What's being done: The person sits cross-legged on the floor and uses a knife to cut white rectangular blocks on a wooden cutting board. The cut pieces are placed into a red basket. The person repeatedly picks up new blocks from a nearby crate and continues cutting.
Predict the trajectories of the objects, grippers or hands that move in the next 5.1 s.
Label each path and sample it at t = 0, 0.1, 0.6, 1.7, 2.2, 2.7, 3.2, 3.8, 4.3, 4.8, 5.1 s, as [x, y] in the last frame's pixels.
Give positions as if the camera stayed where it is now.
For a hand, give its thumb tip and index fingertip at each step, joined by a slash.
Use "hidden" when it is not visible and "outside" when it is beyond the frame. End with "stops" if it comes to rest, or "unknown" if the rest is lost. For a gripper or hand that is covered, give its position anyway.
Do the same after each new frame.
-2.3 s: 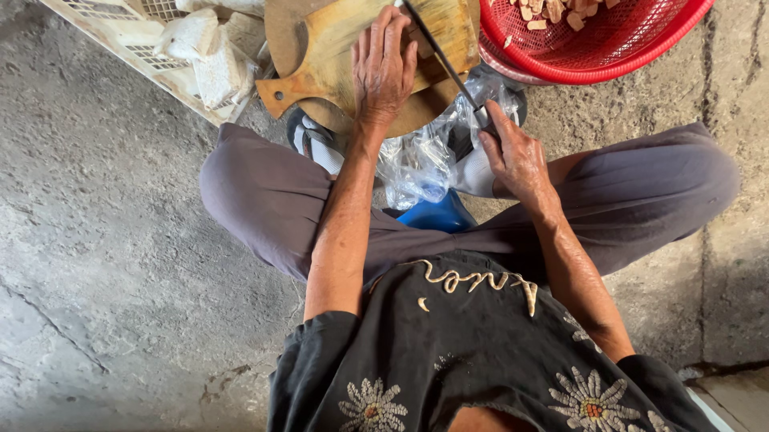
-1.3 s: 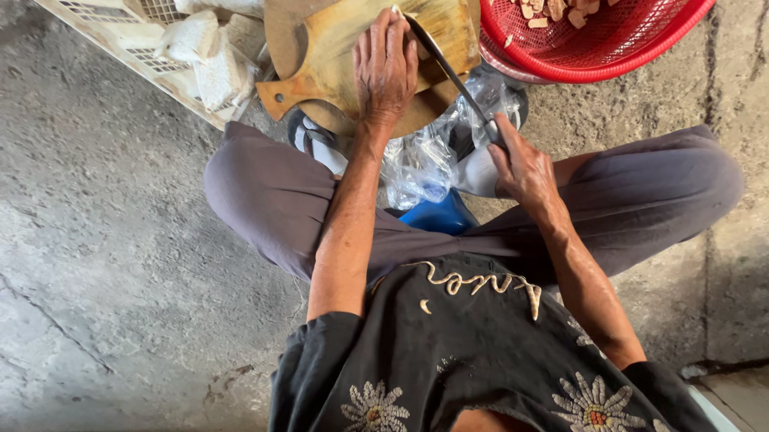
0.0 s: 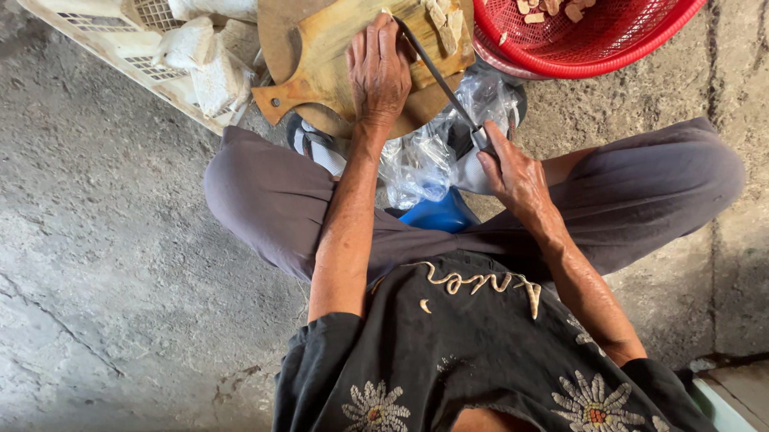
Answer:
kitchen knife: [446, 89] [443, 88] [442, 92] [425, 41] [427, 55] [419, 44] [381, 65] [367, 59] [397, 93] [450, 72] [443, 63]
white rectangular tempeh block: hidden hidden hidden hidden [127, 78] [262, 75] [305, 71] [281, 60] [311, 71] [338, 95] [357, 88]
left hand: [395, 50]/[394, 23] [395, 53]/[393, 26] [399, 49]/[394, 30] [163, 55]/[146, 44] [169, 38]/[148, 29] [326, 45]/[305, 24] [345, 50]/[320, 22] [344, 58]/[317, 27] [335, 44]/[312, 9] [336, 67]/[378, 17] [371, 66]/outside
right hand: [482, 156]/[490, 121] [478, 156]/[486, 121] [479, 159]/[486, 125] [466, 124]/[475, 87] [463, 124]/[470, 89] [449, 111]/[460, 78] [425, 126]/[427, 87] [406, 114]/[406, 74] [456, 176]/[460, 142] [482, 160]/[490, 128] [468, 134]/[481, 101]

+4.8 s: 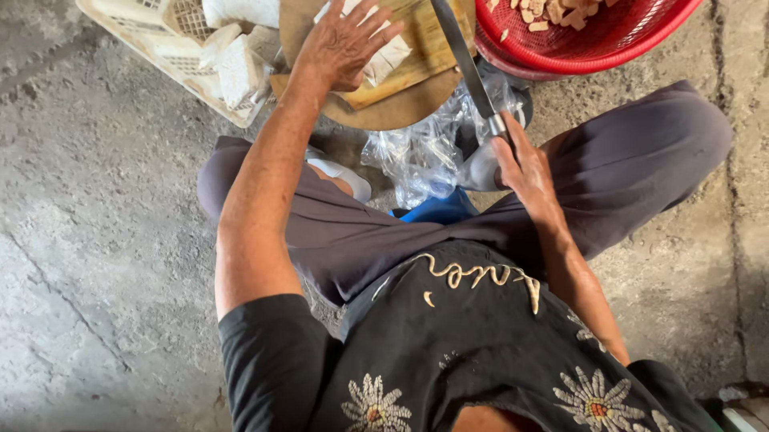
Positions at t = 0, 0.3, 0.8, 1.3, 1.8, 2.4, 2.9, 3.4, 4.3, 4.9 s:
kitchen knife: [466, 65] [459, 60] [454, 60] [441, 69] [438, 63] [439, 68] [461, 53] [449, 56] [444, 59] [436, 52]
wooden cutting board with handle: [379, 50] [379, 50] [364, 56] [360, 66] [360, 66] [361, 71] [376, 52] stops
white rectangular tempeh block: [367, 42] [383, 36] [397, 19] [387, 17] [394, 32] [394, 32] [394, 32] [407, 20] [400, 16] [380, 17]
left hand: [360, 67]/[400, 19] [392, 67]/[394, 3] [387, 72]/[378, 16] [395, 74]/[381, 19] [335, 50]/[302, 35] [311, 64]/[285, 46] [353, 34]/[318, 7] [408, 59]/[404, 4] [398, 61]/[401, 12] [394, 58]/[398, 13]
right hand: [496, 147]/[504, 119] [483, 126]/[496, 95] [474, 122]/[487, 90] [465, 129]/[475, 95] [465, 130]/[474, 95] [461, 128]/[473, 95] [475, 116]/[490, 83] [472, 124]/[484, 90] [472, 127]/[480, 90] [467, 119]/[473, 86]

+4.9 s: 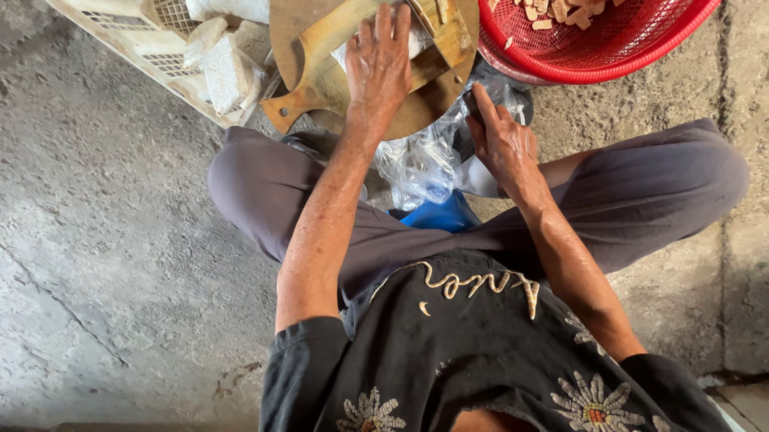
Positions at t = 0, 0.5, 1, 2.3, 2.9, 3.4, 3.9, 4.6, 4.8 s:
kitchen knife: [440, 50] [448, 68] [456, 64] [436, 60] [429, 54] [445, 78] [448, 73] [480, 33] [490, 30]
white rectangular tempeh block: [382, 42] [372, 44] [372, 42] [336, 55] [325, 58] [334, 63] [340, 63] [340, 59] [346, 55]
bunch of tempeh slices: [442, 10] [442, 10] [442, 10] [442, 10] [442, 10] [442, 10] [442, 10] outside hidden
left hand: [394, 54]/[399, 6] [395, 54]/[396, 7] [398, 51]/[396, 8] [397, 55]/[392, 14] [398, 56]/[391, 17] [396, 57]/[389, 18] [405, 57]/[390, 14] [409, 59]/[388, 8] [399, 62]/[386, 4]
right hand: [472, 123]/[479, 88] [486, 144]/[494, 107] [492, 136]/[501, 101] [470, 131]/[476, 95] [464, 124]/[471, 87] [485, 150]/[494, 112] [486, 141]/[494, 103] [506, 102]/[508, 74] [512, 102]/[527, 62]

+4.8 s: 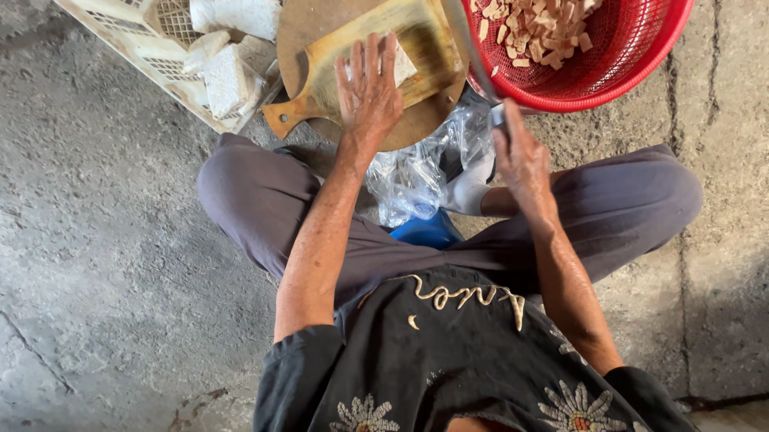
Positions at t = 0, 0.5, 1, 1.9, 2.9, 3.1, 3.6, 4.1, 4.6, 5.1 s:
kitchen knife: [478, 66] [454, 80] [446, 63] [450, 84] [449, 92] [439, 80] [450, 87] [439, 80] [446, 91] [437, 72]
white rectangular tempeh block: [380, 65] [400, 53] [405, 61] [402, 57] [398, 61] stops
left hand: [395, 88]/[389, 36] [406, 76]/[409, 29] [411, 78]/[411, 34] [411, 76]/[407, 32] [402, 75]/[402, 36] [406, 75]/[403, 37] [408, 76]/[404, 37] [412, 74]/[402, 32] [394, 75]/[396, 35] [399, 76]/[400, 38]
right hand: [497, 130]/[510, 96] [481, 151]/[493, 117] [468, 137]/[479, 102] [475, 147]/[485, 112] [479, 157]/[488, 123] [463, 138]/[471, 103] [480, 158]/[489, 124] [468, 143]/[475, 110] [479, 157]/[488, 124] [466, 137]/[473, 103]

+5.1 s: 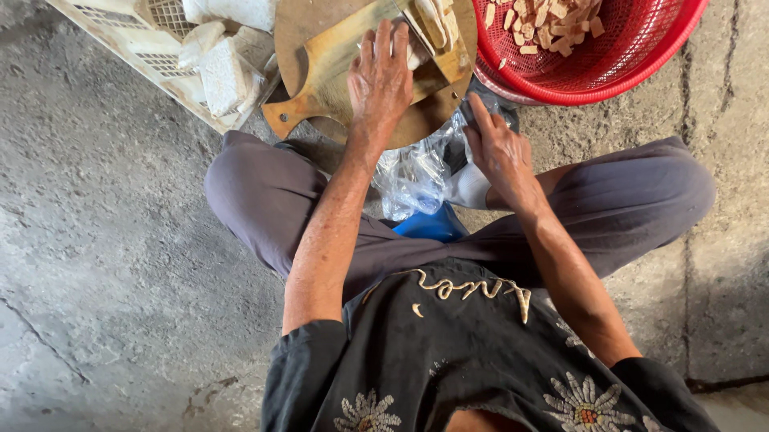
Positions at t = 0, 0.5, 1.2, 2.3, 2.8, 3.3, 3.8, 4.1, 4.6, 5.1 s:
kitchen knife: [437, 64] [443, 85] [451, 81] [457, 77] [450, 58] [449, 60] [461, 63] [456, 76] [452, 64] [448, 58]
white rectangular tempeh block: [394, 47] [389, 50] [393, 50] [408, 33] [408, 38] stops
left hand: [399, 68]/[398, 28] [393, 68]/[393, 33] [396, 69]/[393, 30] [414, 54]/[409, 16] [420, 59]/[408, 17] [417, 63]/[408, 21] [413, 67]/[407, 20] [405, 64]/[407, 21] [415, 65]/[410, 18] [413, 65]/[407, 20]
right hand: [468, 132]/[475, 96] [482, 155]/[489, 120] [485, 155]/[495, 119] [489, 150]/[501, 114] [477, 136]/[488, 100] [477, 136]/[486, 99] [489, 144]/[501, 111] [489, 153]/[500, 118] [480, 133]/[490, 96] [476, 132]/[485, 95]

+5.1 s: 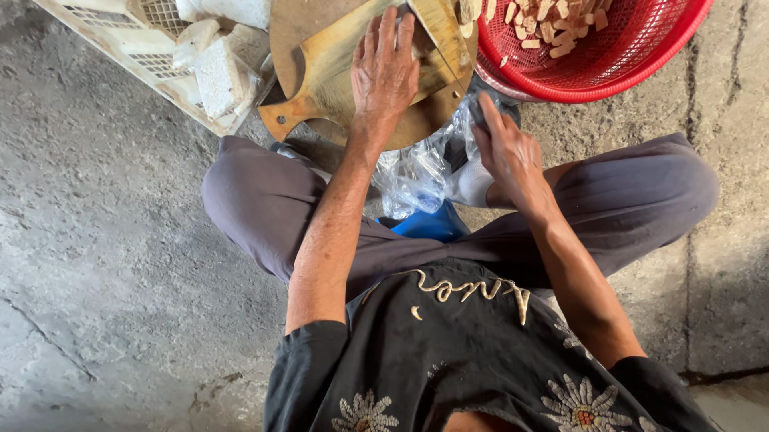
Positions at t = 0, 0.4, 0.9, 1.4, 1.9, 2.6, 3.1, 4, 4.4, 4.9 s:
kitchen knife: [447, 54] [528, 53] [456, 79] [450, 65] [444, 50] [445, 64] [466, 65] [452, 77] [437, 70] [442, 63]
right hand: [477, 130]/[485, 93] [528, 108]/[539, 90] [490, 155]/[500, 118] [481, 132]/[489, 95] [470, 123]/[478, 85] [478, 134]/[484, 96] [499, 143]/[509, 107] [487, 143]/[494, 108] [470, 138]/[479, 100] [478, 134]/[487, 100]

